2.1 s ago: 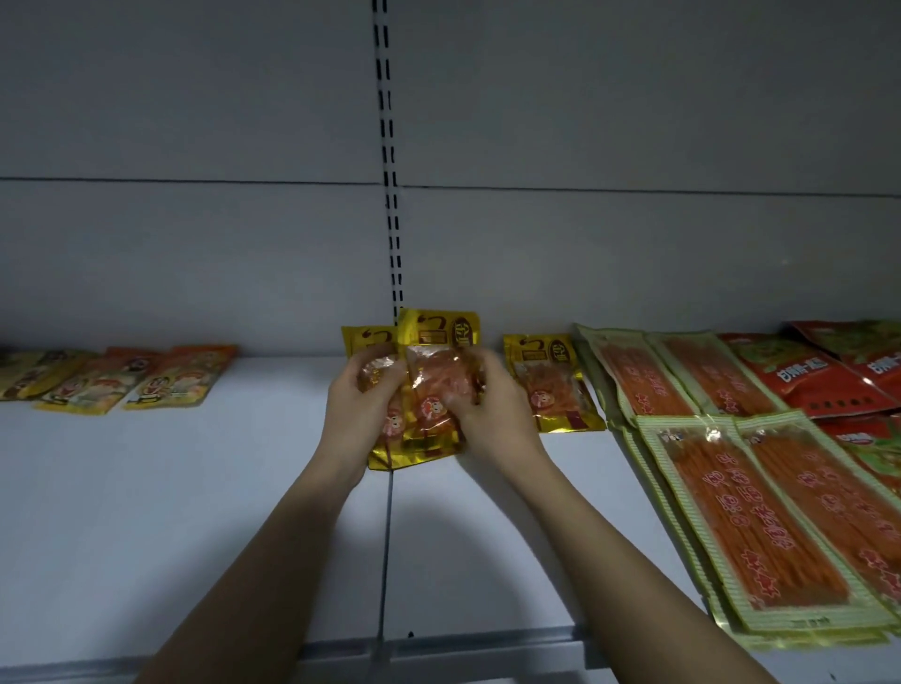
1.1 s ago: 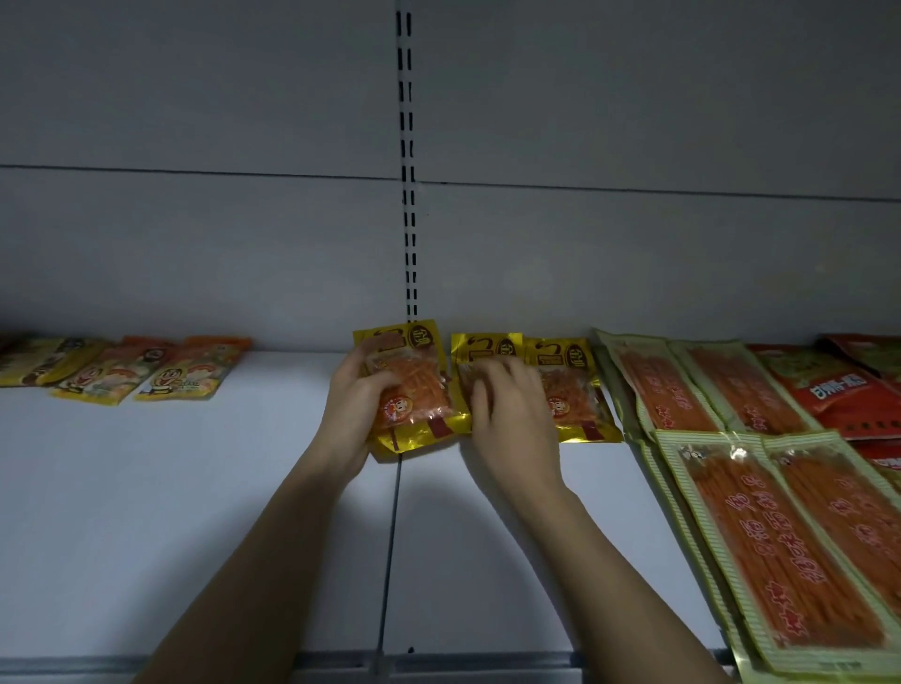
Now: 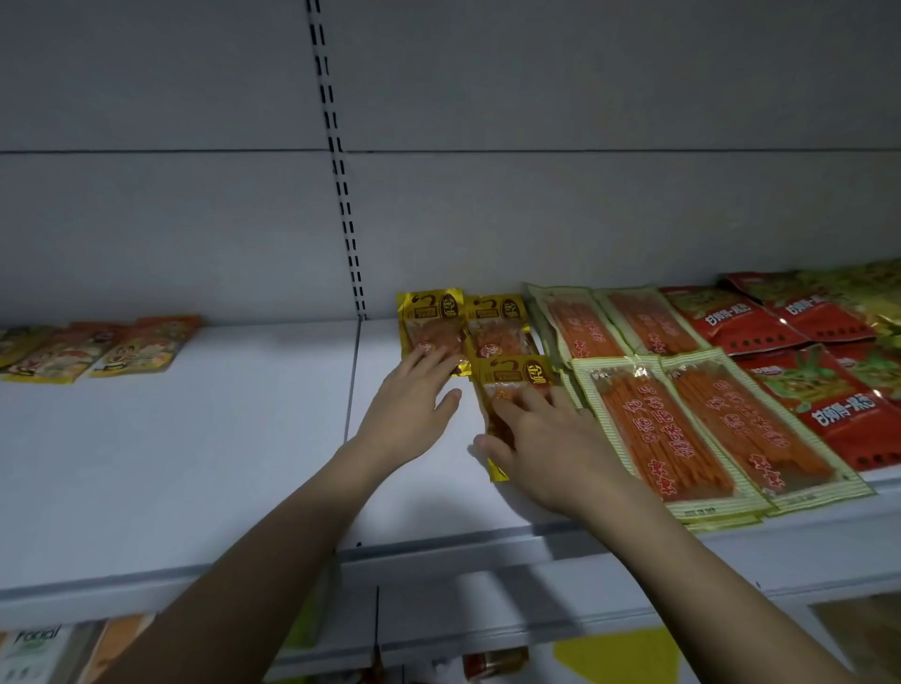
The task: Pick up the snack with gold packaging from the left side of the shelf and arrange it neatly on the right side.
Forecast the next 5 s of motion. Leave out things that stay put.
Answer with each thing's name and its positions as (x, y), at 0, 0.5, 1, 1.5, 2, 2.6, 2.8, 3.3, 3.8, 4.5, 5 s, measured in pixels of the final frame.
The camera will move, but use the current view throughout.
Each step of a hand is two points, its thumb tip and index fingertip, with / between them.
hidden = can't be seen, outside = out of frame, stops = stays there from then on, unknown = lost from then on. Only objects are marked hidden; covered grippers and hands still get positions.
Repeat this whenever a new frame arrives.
gold snack packet: (515, 402) (522, 409) (536, 421) stops
left hand: (457, 382)/(456, 346) (459, 387)/(456, 350) (252, 406)/(263, 408) outside outside outside outside outside outside outside outside
right hand: (477, 430)/(492, 394) (500, 434)/(495, 394) (322, 400)/(326, 406) outside outside outside outside outside outside outside outside

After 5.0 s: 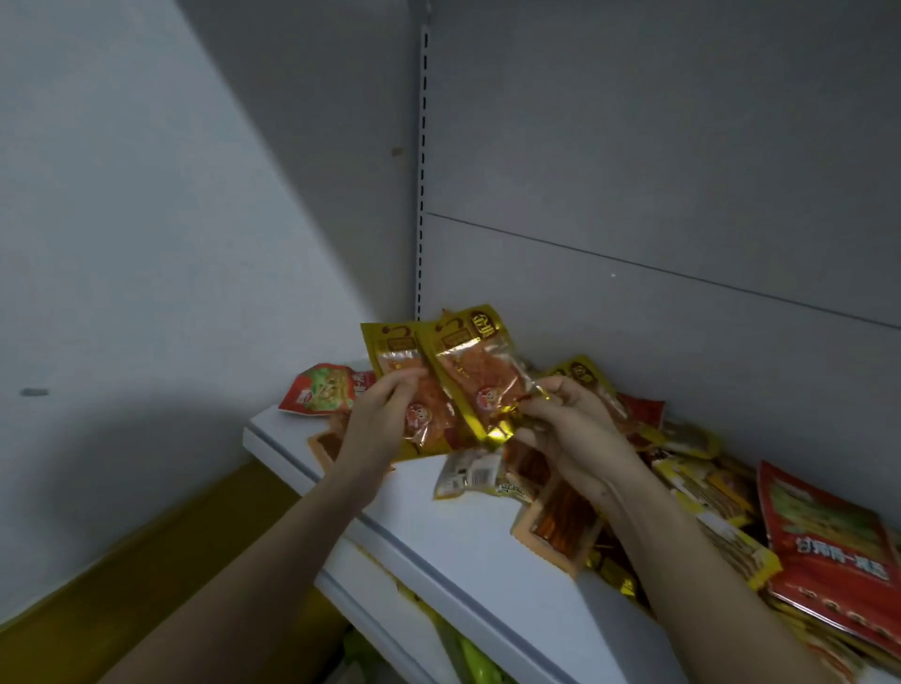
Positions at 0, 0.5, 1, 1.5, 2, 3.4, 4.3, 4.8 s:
gold snack packet: (411, 391) (414, 365) (392, 347) (555, 343) (715, 435) hidden hidden hidden
gold snack packet: (481, 372) (484, 380) (452, 354) (588, 366) (746, 470) hidden hidden hidden
gold snack packet: (591, 389) (586, 405) (644, 332) (658, 367) (831, 521) hidden hidden hidden
left hand: (414, 378)/(431, 371) (452, 391)/(442, 363) (409, 356)/(438, 348) (607, 375)/(614, 360) (804, 521)/(787, 490) unknown
right hand: (517, 411)/(527, 394) (610, 389)/(622, 397) (646, 357)/(649, 351) (685, 403)/(697, 399) (852, 592)/(881, 601) unknown

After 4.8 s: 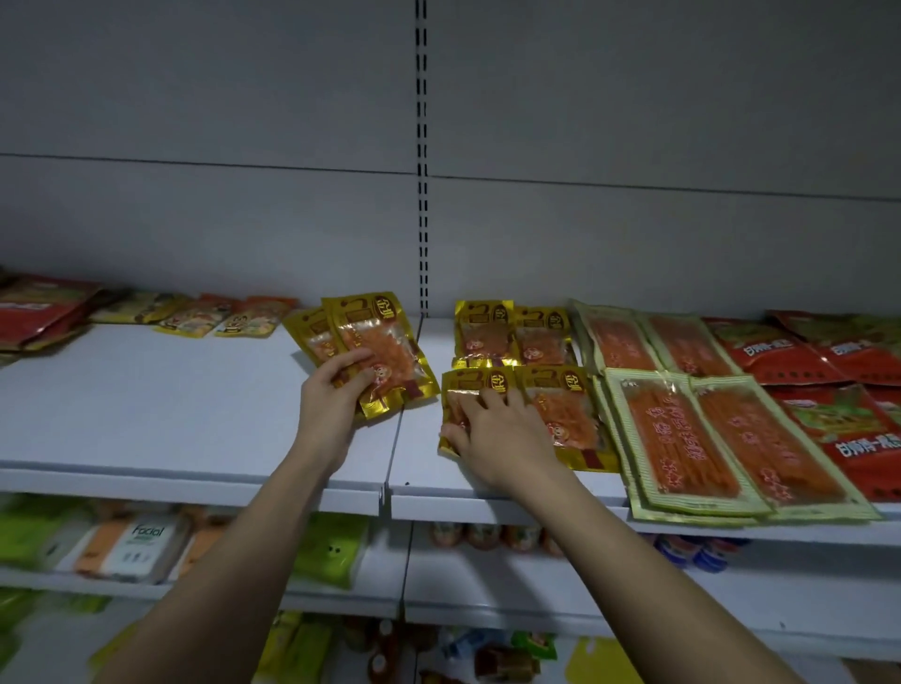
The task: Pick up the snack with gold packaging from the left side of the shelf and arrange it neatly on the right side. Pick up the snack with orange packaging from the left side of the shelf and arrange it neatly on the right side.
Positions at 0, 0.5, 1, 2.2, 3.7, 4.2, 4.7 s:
gold snack packet: (318, 350) (387, 339) (460, 320) (482, 329) hidden hidden hidden
gold snack packet: (380, 353) (445, 344) (530, 320) (542, 328) hidden hidden hidden
red snack packet: (35, 310) (35, 310) (35, 310) (35, 310) (35, 310) (35, 313) (59, 307)
left hand: (375, 373)/(376, 353) (435, 376)/(430, 354) (456, 335)/(463, 306) (489, 333)/(504, 330) outside outside outside
right hand: (448, 419)/(460, 395) (454, 363)/(469, 319) (551, 325)/(556, 298) (528, 346)/(529, 338) outside (21, 303)/(38, 311) (42, 302)/(63, 282)

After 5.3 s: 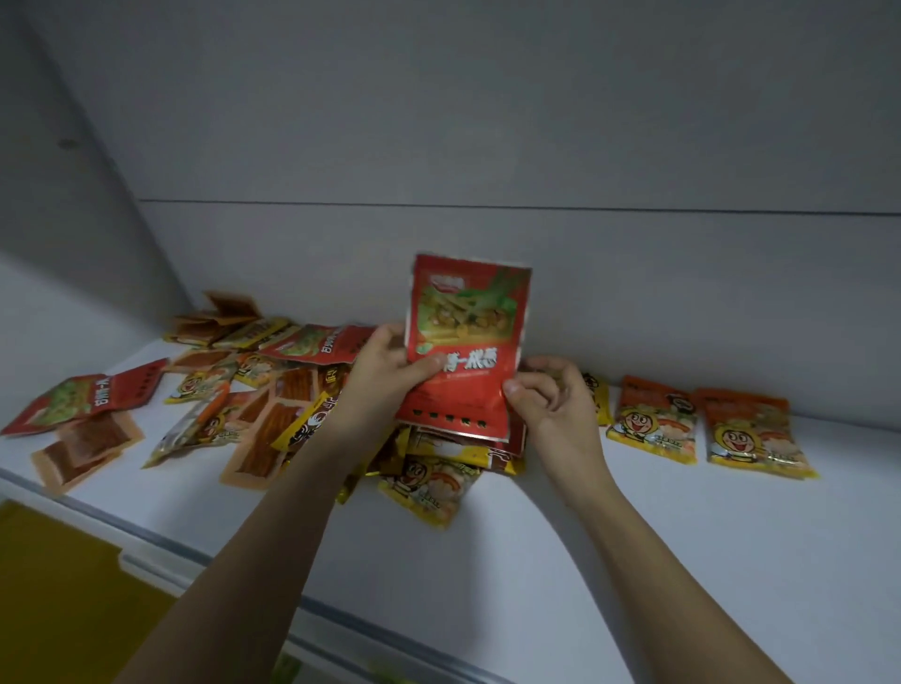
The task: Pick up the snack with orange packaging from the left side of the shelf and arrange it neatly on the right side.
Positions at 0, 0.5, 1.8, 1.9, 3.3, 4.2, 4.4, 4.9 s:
red snack packet: (463, 347) (407, 376) (377, 349) (313, 346) (164, 356) (75, 326) (84, 312) (178, 285)
red snack packet: (507, 440) (491, 410) (446, 381) (393, 363) (261, 360) (174, 344) (181, 331) (254, 324)
red snack packet: (321, 344) (321, 344) (321, 344) (321, 344) (321, 344) (238, 337) (204, 296) (135, 264)
left hand: (445, 356)/(426, 335) (402, 384)/(376, 367) (417, 372)/(424, 378) (366, 362)/(365, 357) (226, 356)/(214, 347) (152, 340)/(159, 332) (160, 327)/(166, 320) (252, 316)/(268, 308)
right hand: (505, 386)/(521, 365) (505, 412)/(528, 390) (482, 390)/(491, 350) (531, 343)/(534, 319) (419, 325)/(414, 332) (281, 380)/(311, 330) (288, 315)/(295, 321) (317, 277)/(310, 272)

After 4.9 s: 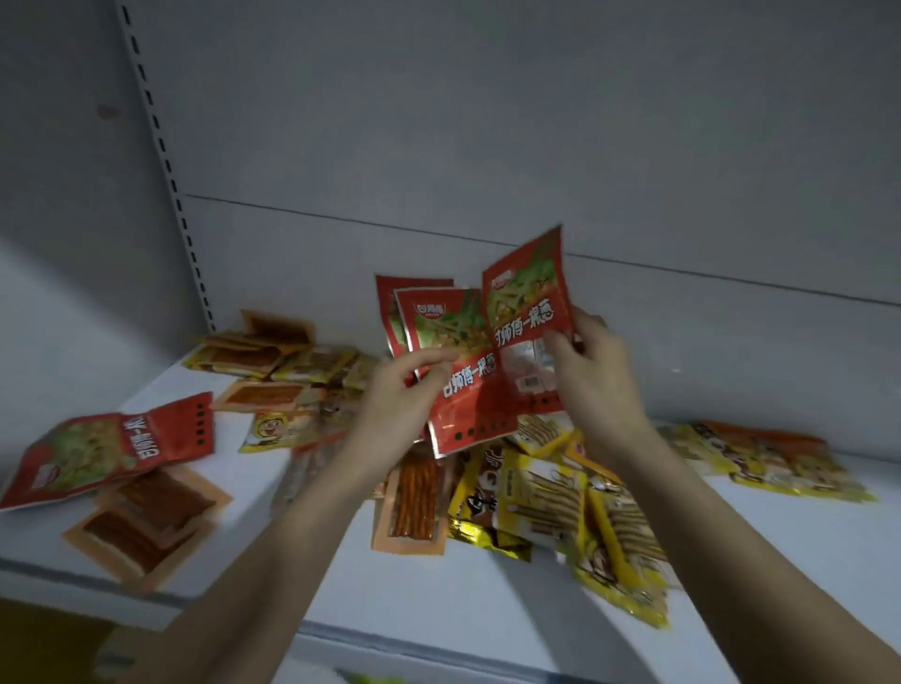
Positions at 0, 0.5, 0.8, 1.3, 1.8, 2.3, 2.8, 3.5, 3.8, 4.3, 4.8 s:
red snack packet: (396, 324) outside outside outside outside outside outside outside outside outside outside
red snack packet: (453, 369) (826, 603) outside outside outside outside outside outside outside stops
red snack packet: (532, 322) outside hidden outside outside outside outside stops
left hand: (445, 360)/(463, 351) outside outside outside outside outside outside outside outside outside outside
right hand: (551, 327)/(530, 319) outside outside outside outside outside outside outside outside outside outside

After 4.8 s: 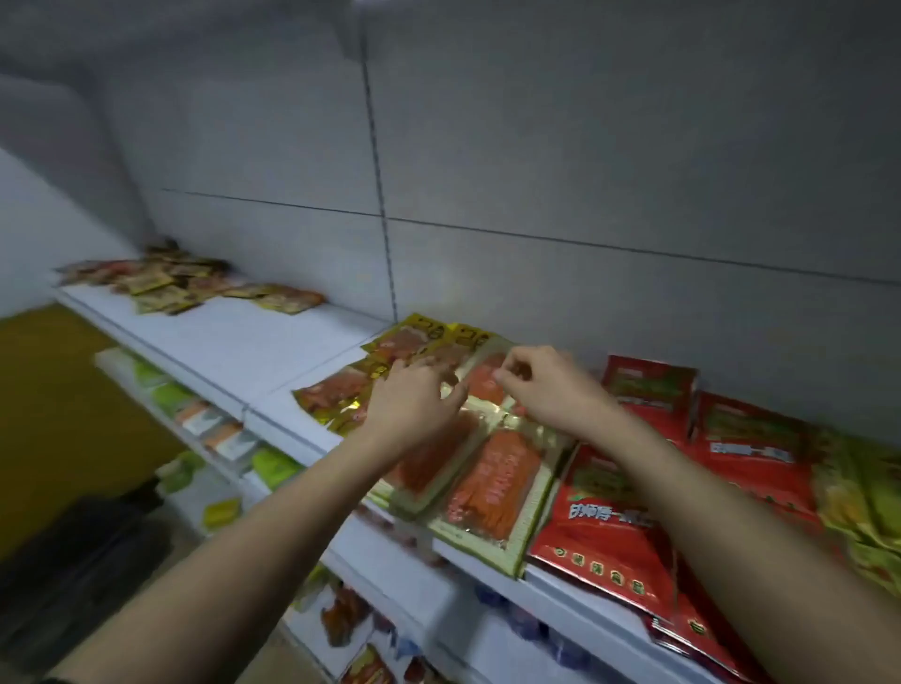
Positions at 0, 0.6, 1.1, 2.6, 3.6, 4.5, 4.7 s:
yellow stick-snack packet: (166, 299) (166, 299) (166, 299) (185, 285) (210, 275) (134, 243) (117, 242)
yellow stick-snack packet: (248, 290) (248, 290) (248, 290) hidden (222, 283) (158, 250) (142, 247)
left hand: (466, 382)/(454, 384) (166, 368)/(170, 378) (67, 318)/(66, 328) (177, 272)/(183, 273) (198, 272)/(200, 266) (137, 254)/(138, 245) (124, 251)/(121, 242)
right hand: (491, 370)/(503, 388) (188, 354)/(204, 361) (105, 308)/(119, 315) (194, 262)/(189, 260) (229, 268)/(232, 262) (169, 268)/(171, 267) (148, 273)/(158, 271)

